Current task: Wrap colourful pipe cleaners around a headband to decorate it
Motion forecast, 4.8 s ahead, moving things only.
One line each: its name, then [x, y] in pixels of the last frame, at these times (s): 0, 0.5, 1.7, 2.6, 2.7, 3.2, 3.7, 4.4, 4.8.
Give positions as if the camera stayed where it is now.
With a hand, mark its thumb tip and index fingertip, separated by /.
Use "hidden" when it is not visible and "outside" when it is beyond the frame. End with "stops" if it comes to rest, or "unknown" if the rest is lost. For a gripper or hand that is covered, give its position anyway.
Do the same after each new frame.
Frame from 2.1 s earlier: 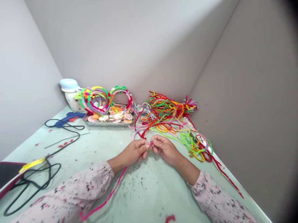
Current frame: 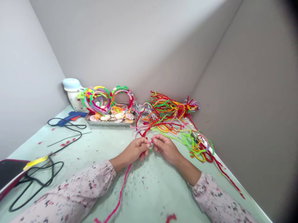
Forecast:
pink pipe cleaner: [126, 175] [126, 173] [128, 171] [129, 169] [129, 170] [129, 169] stops

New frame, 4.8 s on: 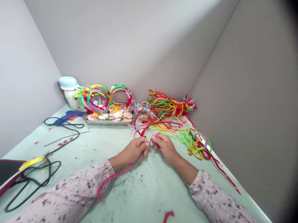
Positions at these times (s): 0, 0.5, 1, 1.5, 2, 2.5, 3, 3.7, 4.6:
right hand: [153, 137]/[155, 144] [154, 136]/[152, 141] [152, 137]/[152, 144] [151, 138]/[152, 146] [152, 138]/[152, 145] [156, 135]/[155, 141] [156, 134]/[155, 138] [158, 134]/[155, 136] [159, 133]/[155, 134]

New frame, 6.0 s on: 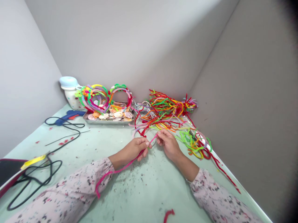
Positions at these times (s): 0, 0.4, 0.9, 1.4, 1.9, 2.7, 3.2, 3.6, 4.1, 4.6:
right hand: [158, 132]/[158, 136] [159, 132]/[159, 135] [160, 131]/[160, 134] [160, 131]/[159, 134] [161, 130]/[161, 134] [157, 133]/[156, 136] [158, 133]/[157, 134] [158, 132]/[157, 134] [152, 138]/[151, 140] [153, 138]/[152, 141]

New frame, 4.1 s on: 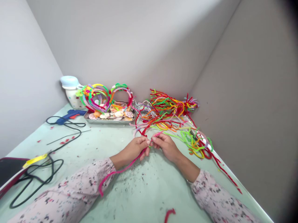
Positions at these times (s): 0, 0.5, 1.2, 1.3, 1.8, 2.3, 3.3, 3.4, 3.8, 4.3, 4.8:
pink pipe cleaner: [136, 159] [138, 158] [139, 157] [139, 157] [140, 155] [140, 154] [141, 154] stops

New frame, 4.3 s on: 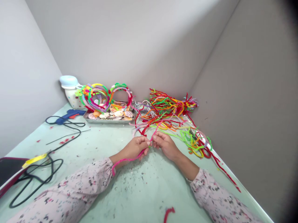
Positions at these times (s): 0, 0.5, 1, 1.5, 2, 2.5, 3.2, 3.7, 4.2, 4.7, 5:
pink pipe cleaner: [142, 153] [143, 154] [142, 154] [144, 154] [142, 152] [142, 152] [145, 154] [146, 153] [145, 151] [144, 147] [144, 148]
right hand: [154, 136]/[154, 141] [153, 137]/[154, 142] [154, 137]/[155, 140] [156, 134]/[157, 138] [157, 133]/[157, 136] [157, 133]/[157, 136] [156, 134]/[157, 137] [155, 135]/[157, 138] [156, 134]/[157, 137] [159, 133]/[158, 133] [158, 133]/[158, 134]

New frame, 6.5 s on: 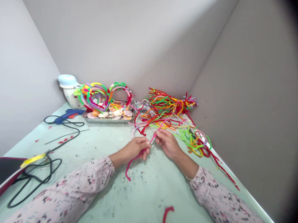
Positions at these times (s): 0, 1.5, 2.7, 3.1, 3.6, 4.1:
pink pipe cleaner: [148, 146] [148, 144] [151, 140] stops

